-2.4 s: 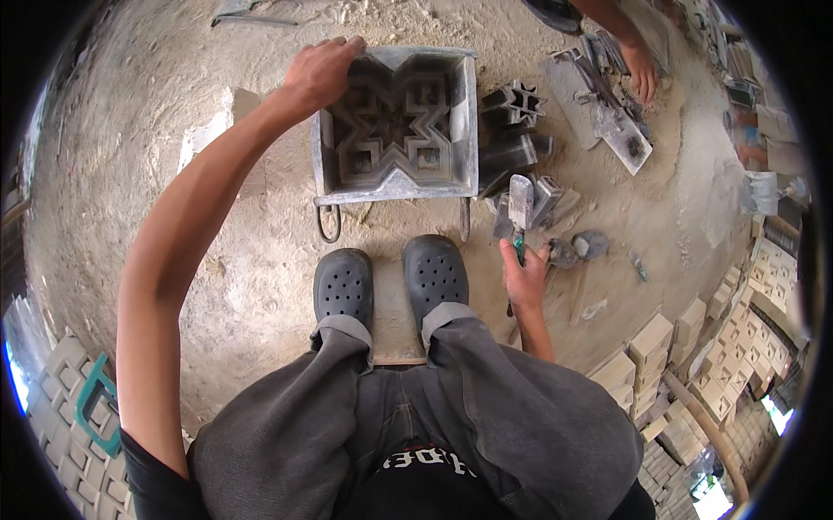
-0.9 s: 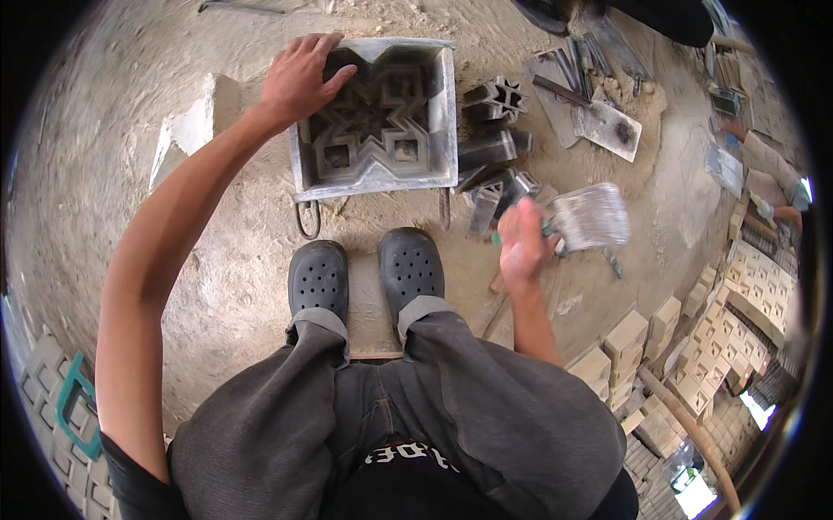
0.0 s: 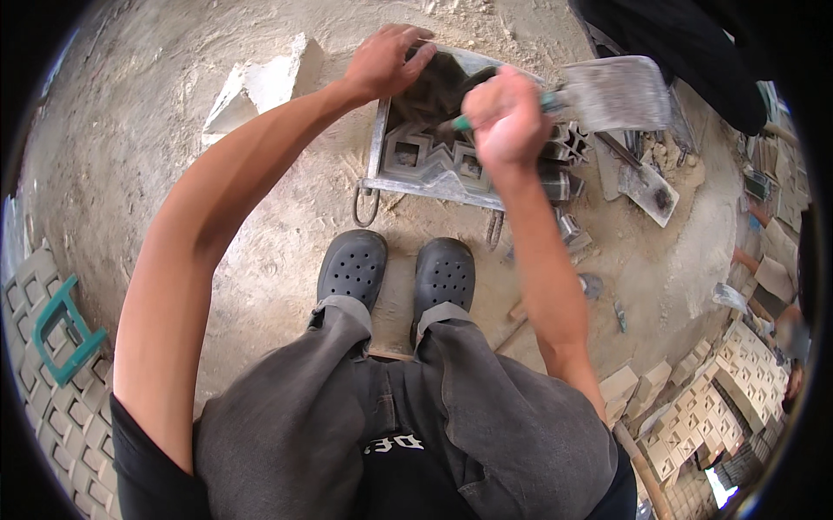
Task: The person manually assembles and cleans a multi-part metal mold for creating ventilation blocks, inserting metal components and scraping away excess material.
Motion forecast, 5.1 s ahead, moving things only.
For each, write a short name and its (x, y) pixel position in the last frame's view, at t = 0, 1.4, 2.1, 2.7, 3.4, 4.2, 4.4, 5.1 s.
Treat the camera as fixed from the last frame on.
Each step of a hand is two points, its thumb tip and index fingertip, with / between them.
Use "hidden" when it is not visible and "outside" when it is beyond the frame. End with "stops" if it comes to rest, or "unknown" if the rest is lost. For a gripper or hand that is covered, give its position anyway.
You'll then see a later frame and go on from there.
square metal block mold with ring handles: (442, 127) (442, 127) (444, 128) (465, 141) (445, 136) (454, 135) (478, 133) (465, 79)
brush with green handle: (586, 101) (508, 307) (514, 308) stops
left hand: (430, 50)/(424, 36) (365, 68)/(355, 75) (423, 49)/(377, 64) (453, 51)/(409, 66) (367, 208)/(350, 206) (367, 249)/(344, 245) (394, 177)/(360, 183) (380, 35)/(341, 47)
right hand: (511, 67)/(506, 111) (517, 305)/(520, 306) (508, 110)/(526, 114) (535, 130)/(548, 139) (478, 233)/(492, 241) (512, 249)/(511, 269) (599, 155)/(596, 187) (617, 64)/(599, 78)

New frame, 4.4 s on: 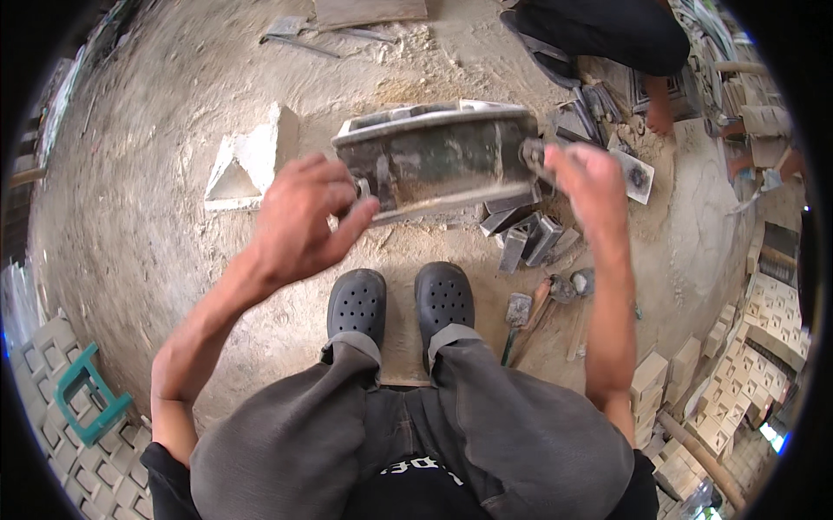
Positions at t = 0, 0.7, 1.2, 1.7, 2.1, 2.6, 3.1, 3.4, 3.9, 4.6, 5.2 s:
square metal block mold with ring handles: (440, 159) (422, 114) (417, 125) (427, 130) (427, 130) (427, 130) (427, 130) (427, 130) (427, 130) (402, 108) (421, 123)
star-shaped metal insert: (531, 146) (531, 146) (518, 147) (565, 167) (459, 216) (430, 180) (431, 181) (434, 180) (430, 179) (436, 176) (483, 185)
left hand: (368, 209)/(342, 219) (335, 93)/(308, 109) (329, 94)/(302, 98) (379, 179)/(362, 154) (467, 220)/(445, 226) (439, 190)/(434, 185) (440, 193)/(430, 188) (445, 196)/(433, 188) (436, 195)/(421, 199) (300, 84)/(318, 69) (340, 105)/(325, 109)
right hand: (551, 148)/(558, 178) (544, 59)/(535, 77) (513, 152)/(519, 121) (567, 174)/(579, 162) (470, 235)/(483, 218) (427, 218)/(463, 188) (431, 221)/(450, 194) (432, 222)/(452, 197) (430, 221)/(457, 195) (431, 207)/(455, 184) (480, 211)/(497, 193)

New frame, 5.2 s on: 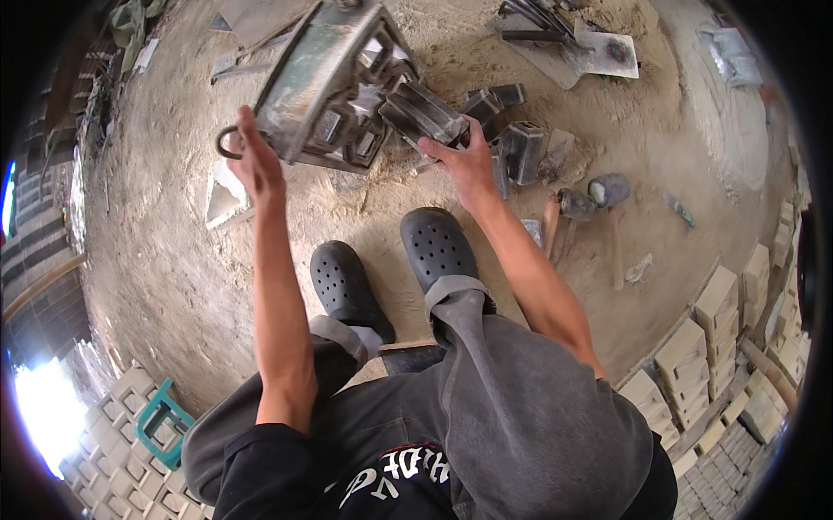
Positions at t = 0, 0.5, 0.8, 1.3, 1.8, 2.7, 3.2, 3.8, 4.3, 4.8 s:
square metal block mold with ring handles: (332, 88) (322, 84) (314, 82) (324, 85) (323, 84) (329, 79) (329, 78) (326, 77) (319, 79) (328, 79)
star-shaped metal insert: (424, 117) (384, 102) (346, 91) (338, 88) (338, 88) (350, 84) (342, 83) (335, 85) (335, 85) (347, 86)
left hand: (245, 110)/(254, 117) (222, 95)/(207, 112) (220, 98)/(206, 114) (226, 100)/(215, 121) (228, 98)/(216, 122) (234, 101)/(222, 124) (230, 103)/(220, 126) (228, 100)/(216, 124) (229, 102)/(218, 127) (235, 100)/(223, 124)
right hand: (423, 142)/(446, 121) (386, 130)/(409, 89) (352, 112)/(363, 71) (332, 112)/(347, 68) (331, 110)/(361, 60) (344, 114)/(387, 72) (326, 116)/(358, 75) (314, 163)/(342, 98) (351, 87)/(355, 84) (339, 91)/(352, 94)

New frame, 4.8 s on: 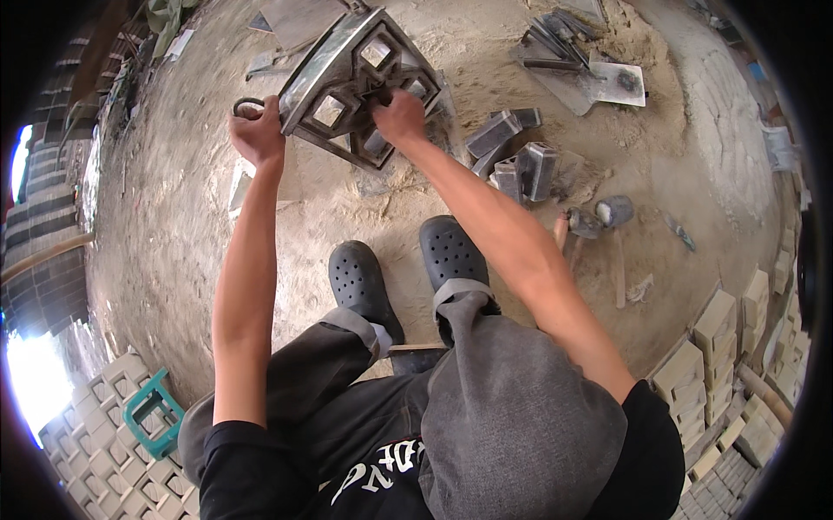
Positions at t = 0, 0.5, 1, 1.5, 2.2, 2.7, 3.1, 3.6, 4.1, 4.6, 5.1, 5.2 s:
star-shaped metal insert: (376, 99) (373, 119) (356, 96) (369, 100) (373, 103) (354, 110) stops
rectangular metal tube insert: (493, 134) (493, 134) (493, 134) (493, 134) (493, 134) (493, 134) (492, 138) (431, 81) (386, 64) (372, 60) stops
left hand: (272, 97)/(258, 119) (283, 93)/(259, 104) (367, 65)/(335, 31) (374, 59)/(339, 29) (372, 57)/(340, 31) (382, 60)/(340, 33) (382, 55)/(341, 34) (371, 48)/(335, 33) (376, 51)/(332, 35) stops
right hand: (369, 102)/(380, 106) (372, 123)/(380, 129) (355, 100)/(371, 110) (364, 104)/(373, 112) (364, 105)/(367, 114) (489, 122)/(499, 95) (505, 140)/(509, 115) (457, 102)/(488, 82) (404, 85)/(437, 62) (378, 74)/(408, 43) (396, 70)/(434, 30) (397, 70)/(439, 30)

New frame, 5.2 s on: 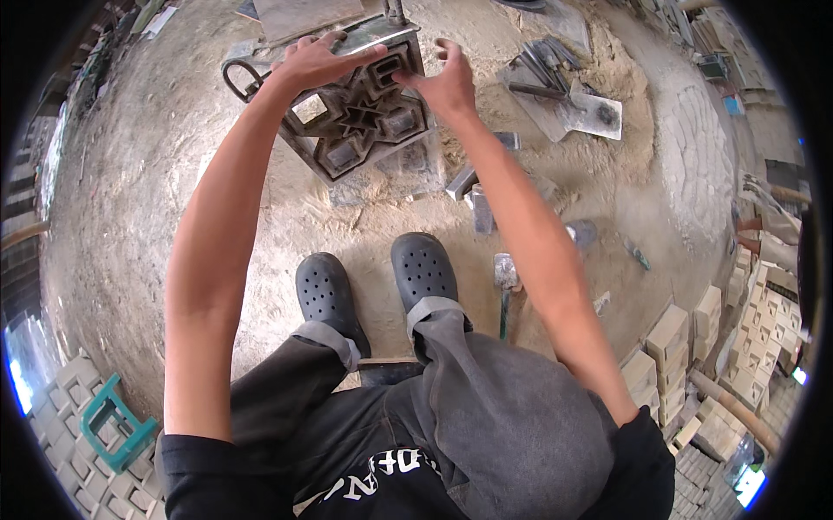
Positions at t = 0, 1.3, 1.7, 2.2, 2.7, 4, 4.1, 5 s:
square metal block mold with ring handles: (349, 100) (361, 103) (364, 115) (352, 98) (352, 100) (352, 101) (357, 101) (349, 101)
rectangular metal tube insert: (502, 142) (497, 144) (488, 139) (332, 127) (309, 115) stops
rectangular metal tube insert: (514, 193) (514, 193) (514, 193) (514, 193) (514, 193) (514, 193) (514, 193) (435, 154)
left hand: (380, 62)/(334, 32) (359, 76)/(349, 42) (344, 91)/(338, 59) (326, 62)/(276, 61) (323, 61)/(269, 66) (324, 62)/(265, 74) (328, 61)/(269, 73) (320, 59)/(261, 74)
right hand: (392, 79)/(440, 44) (516, 153)/(514, 128) (492, 157)/(511, 140) (346, 155)/(374, 128) (300, 133)/(334, 105) (526, 148)/(534, 147) (539, 155)/(547, 152) (453, 162)/(457, 170)

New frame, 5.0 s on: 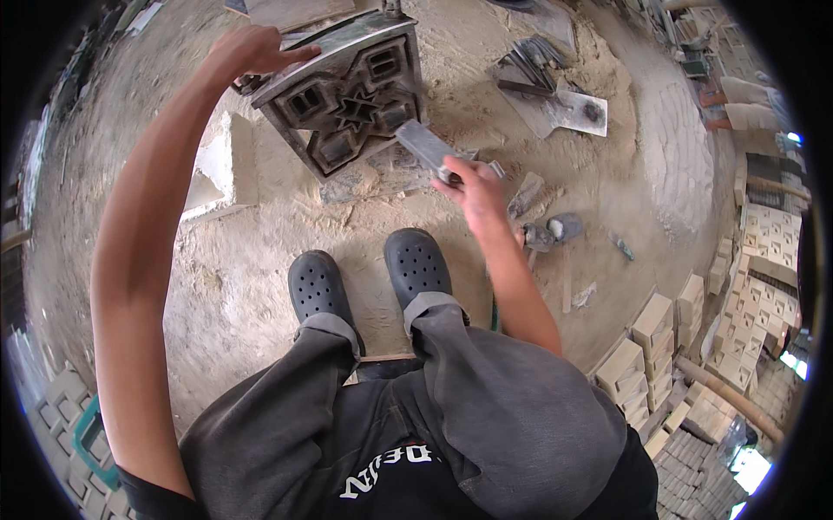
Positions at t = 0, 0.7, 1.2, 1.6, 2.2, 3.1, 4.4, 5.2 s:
rectangular metal tube insert: (429, 149) (401, 123) (407, 125) (408, 125) (398, 118) stops
rectangular metal tube insert: (490, 177) (490, 177) (490, 177) (490, 177) (490, 177) (490, 177) (546, 166) (359, 166)
left hand: (316, 53)/(255, 67) (316, 54)/(257, 68) (317, 56)/(262, 66) (317, 55)/(258, 68) (314, 55)/(251, 69) (321, 57)/(261, 68) (322, 56)/(263, 67) (330, 57)/(273, 65)
right hand: (449, 158)/(452, 166) (412, 123)/(411, 127) (412, 129)/(415, 135) (398, 141)/(424, 142) (390, 131)/(419, 116) (456, 140)/(471, 134) (551, 182)/(569, 162) (379, 182)/(402, 169)

